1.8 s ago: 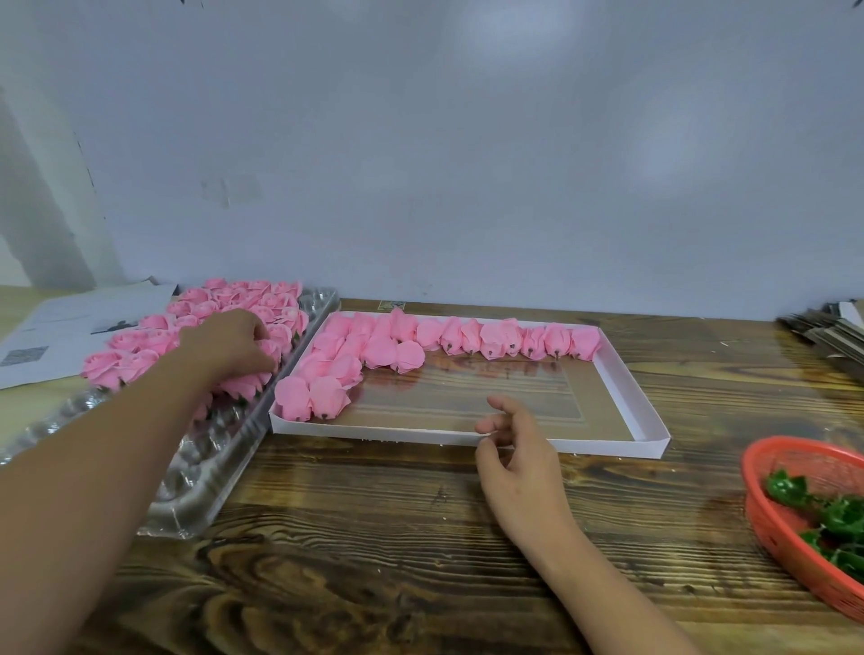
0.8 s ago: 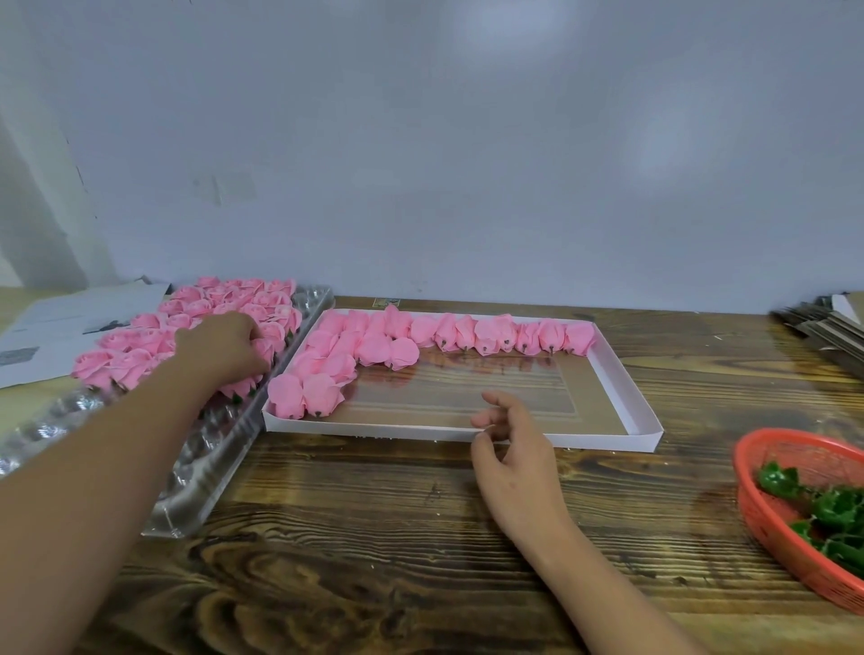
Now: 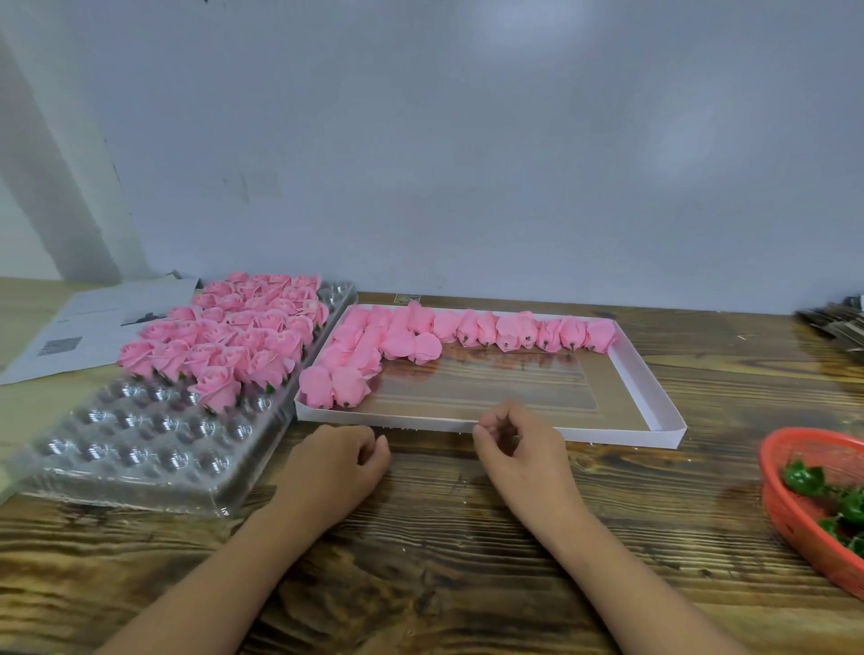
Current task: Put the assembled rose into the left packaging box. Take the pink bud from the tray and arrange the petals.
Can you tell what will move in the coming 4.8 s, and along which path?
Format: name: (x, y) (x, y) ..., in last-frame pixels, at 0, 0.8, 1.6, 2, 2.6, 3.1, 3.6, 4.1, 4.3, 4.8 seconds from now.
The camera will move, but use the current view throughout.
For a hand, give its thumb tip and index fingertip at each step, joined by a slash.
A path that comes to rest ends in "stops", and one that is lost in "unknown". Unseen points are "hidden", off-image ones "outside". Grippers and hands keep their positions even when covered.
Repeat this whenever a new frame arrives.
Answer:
pink rose bud: (348, 386) (347, 384) (349, 386) (391, 375) (481, 387) (456, 401) (454, 404) (444, 406) stops
left hand: (384, 438)/(351, 470) (386, 454)/(352, 476) (388, 453)/(355, 474) (386, 454)/(352, 472) (498, 397)/(498, 403) (512, 408)/(508, 407) (510, 417)/(510, 418) (488, 377)/(501, 379) (472, 370)/(494, 384) (468, 371)/(497, 389)
right hand: (476, 431)/(473, 433) (348, 386)/(363, 388) (349, 378)/(359, 378) (390, 382)/(397, 374) (478, 413)/(493, 400) (464, 435)/(488, 411) (460, 442)/(476, 405) (448, 441)/(460, 410) (441, 440)/(452, 406) (444, 437)/(444, 415)

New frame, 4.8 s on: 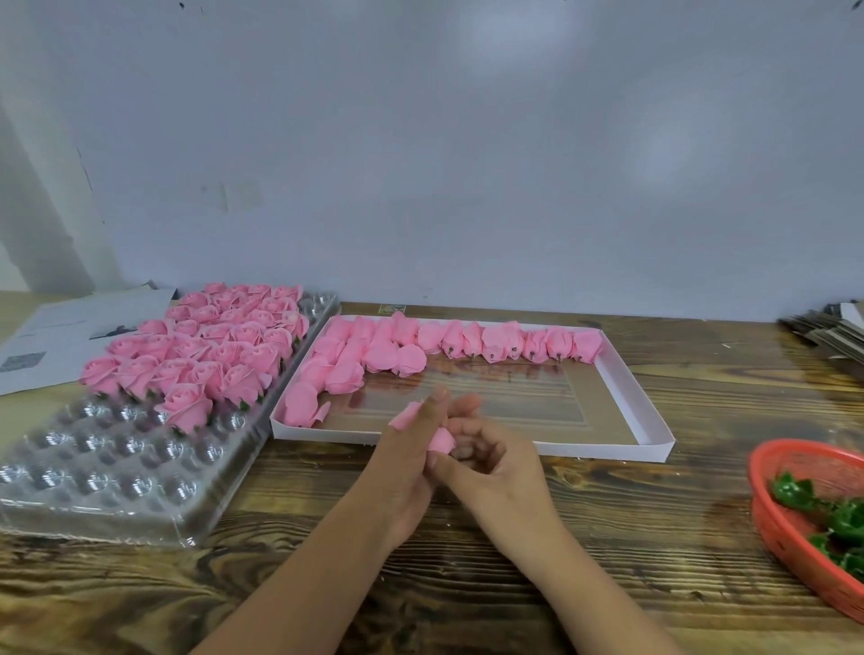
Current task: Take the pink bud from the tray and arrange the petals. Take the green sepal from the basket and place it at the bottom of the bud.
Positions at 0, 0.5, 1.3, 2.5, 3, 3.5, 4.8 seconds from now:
pink rose bud: (424, 428) (425, 435) (453, 430) (457, 428) stops
left hand: (449, 387)/(480, 405) (437, 378)/(465, 409) (468, 418)/(465, 404) (469, 438)/(476, 410) (460, 427)/(466, 402) stops
right hand: (425, 457)/(425, 433) (418, 455)/(422, 439) (464, 421)/(455, 407) (469, 423)/(466, 409) (733, 424)/(738, 412) (849, 567)/(809, 551) (842, 453)/(836, 474)

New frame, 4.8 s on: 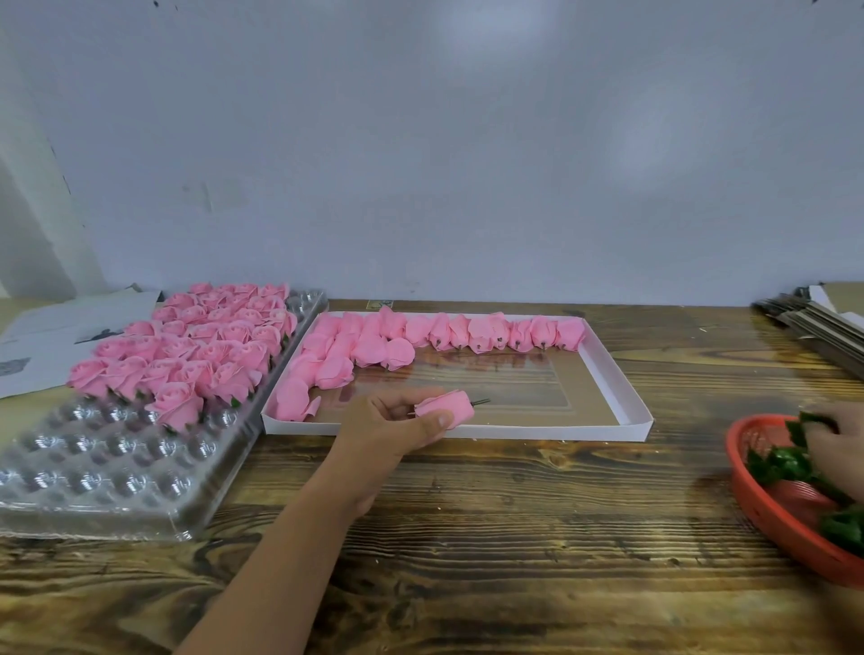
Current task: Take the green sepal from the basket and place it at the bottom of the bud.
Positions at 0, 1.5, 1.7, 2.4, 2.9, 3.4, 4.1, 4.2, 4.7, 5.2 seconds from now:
pink rose bud: (445, 409) (449, 417) (450, 416) (451, 415) (451, 415) (451, 419) (451, 430) (452, 431) (455, 435) (466, 417)
green sepal: (807, 428) (487, 413) (490, 410) (490, 408) (484, 407) (476, 415) (474, 430) (473, 430) (479, 437) hidden
left hand: (452, 414)/(453, 389) (455, 424)/(454, 402) (456, 422)/(455, 402) (458, 421)/(460, 402) (459, 422)/(461, 403) (460, 421)/(462, 403) (464, 437)/(465, 414) (463, 439)/(465, 417) (465, 446)/(466, 422) (472, 437)/(461, 382)
right hand: (808, 426)/(803, 446) (498, 409)/(480, 395) (503, 407)/(491, 395) (498, 406)/(490, 390) (486, 411)/(486, 390) (477, 420)/(478, 400) (480, 429)/(474, 420) (481, 431)/(473, 423) (462, 469)/(446, 424) (451, 446)/(440, 418)

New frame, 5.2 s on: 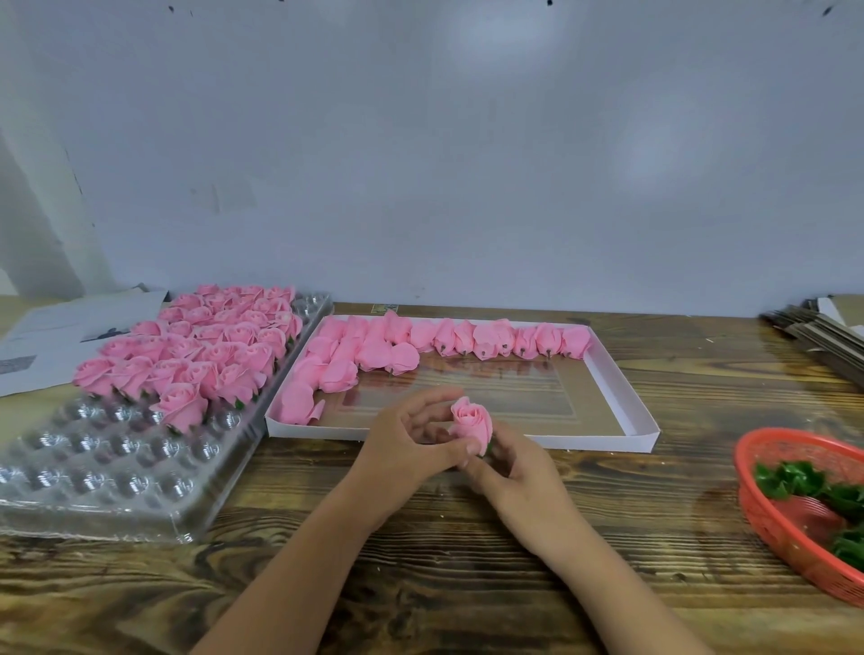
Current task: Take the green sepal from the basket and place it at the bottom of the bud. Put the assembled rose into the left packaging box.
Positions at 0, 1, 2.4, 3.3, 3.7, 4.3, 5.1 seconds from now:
pink rose bud: (471, 424) (459, 436) (455, 433) (467, 423) (451, 417) (229, 389) (213, 400)
left hand: (476, 445)/(466, 389) (478, 412)/(475, 393) (500, 450)/(496, 425) (489, 446)/(483, 412) (473, 441)/(470, 412) (257, 408)/(243, 385) (232, 423)/(215, 409)
right hand: (455, 453)/(444, 425) (445, 466)/(439, 449) (447, 463)/(434, 447) (459, 456)/(449, 435) (443, 467)/(464, 416) (483, 434)/(479, 419) (495, 439)/(482, 422)

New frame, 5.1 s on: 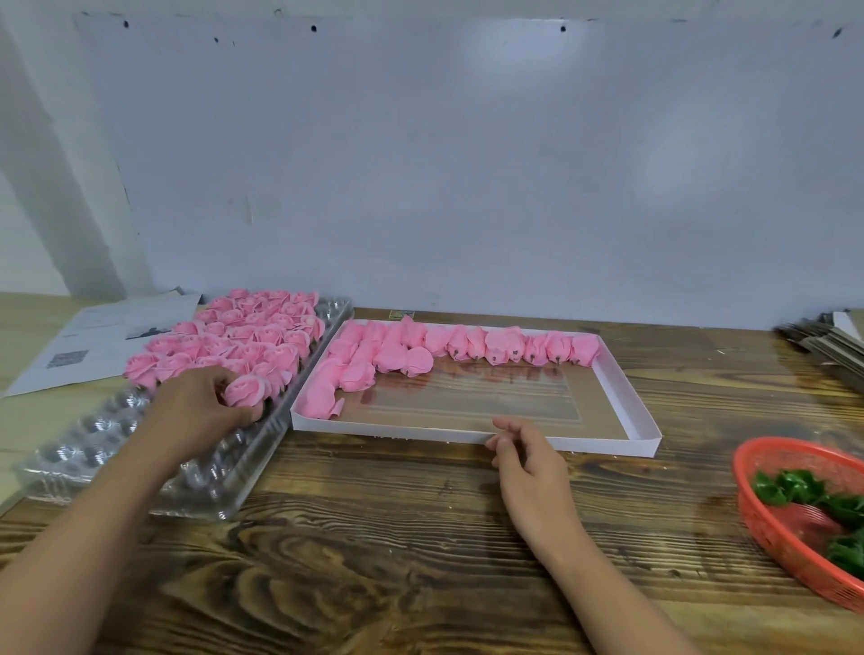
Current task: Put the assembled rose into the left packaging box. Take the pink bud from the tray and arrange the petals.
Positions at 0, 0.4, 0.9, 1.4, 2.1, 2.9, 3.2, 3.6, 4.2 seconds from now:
left hand: (261, 414)/(247, 401) (255, 419)/(247, 409) (254, 418)/(257, 403) (248, 428)/(262, 404) (261, 402)/(258, 365) (385, 465)/(392, 460) stops
right hand: (502, 437)/(490, 421) (502, 437)/(489, 420) (501, 442)/(489, 422) (501, 445)/(488, 424) (498, 447)/(483, 428) (451, 372)/(445, 365) (409, 373)/(414, 346) (408, 369)/(415, 350) (435, 370)/(442, 357)

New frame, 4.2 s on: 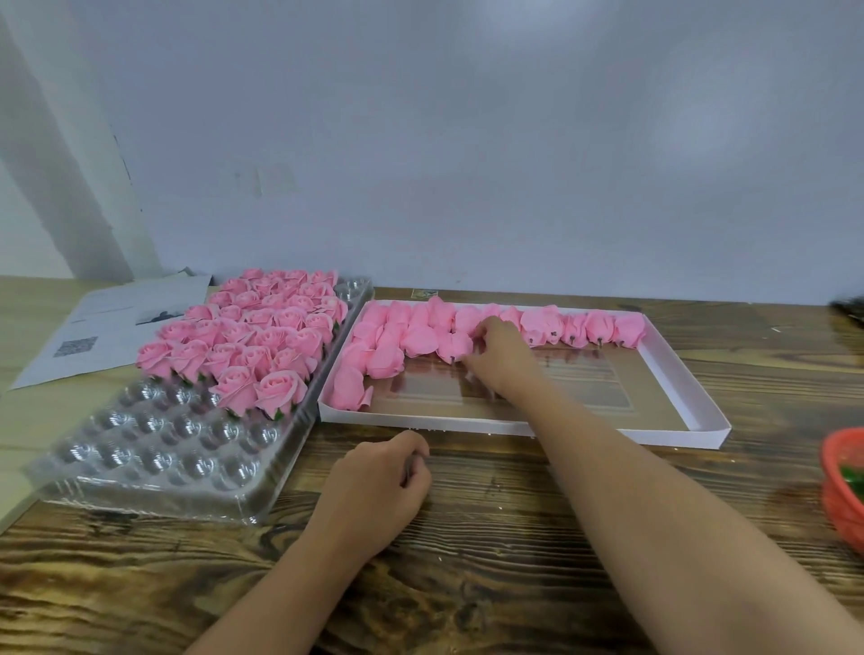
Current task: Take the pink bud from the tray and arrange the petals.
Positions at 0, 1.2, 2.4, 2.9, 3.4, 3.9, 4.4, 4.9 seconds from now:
pink rose bud: (456, 347) (466, 340) (494, 416) (486, 427) (491, 423) (489, 433) stops
left hand: (427, 458)/(435, 453) (423, 459)/(432, 457) (543, 402)/(548, 406) (515, 394)/(542, 404) (551, 407)/(562, 405) (530, 410)/(546, 413) (534, 407)/(527, 405) (513, 401)/(510, 391)
right hand: (468, 355)/(475, 341) (465, 348)/(481, 353) (487, 461)/(498, 402) (486, 457)/(496, 439) (495, 457)/(500, 432) (482, 469)/(487, 412) (488, 460)/(478, 428) (477, 468)/(498, 425)

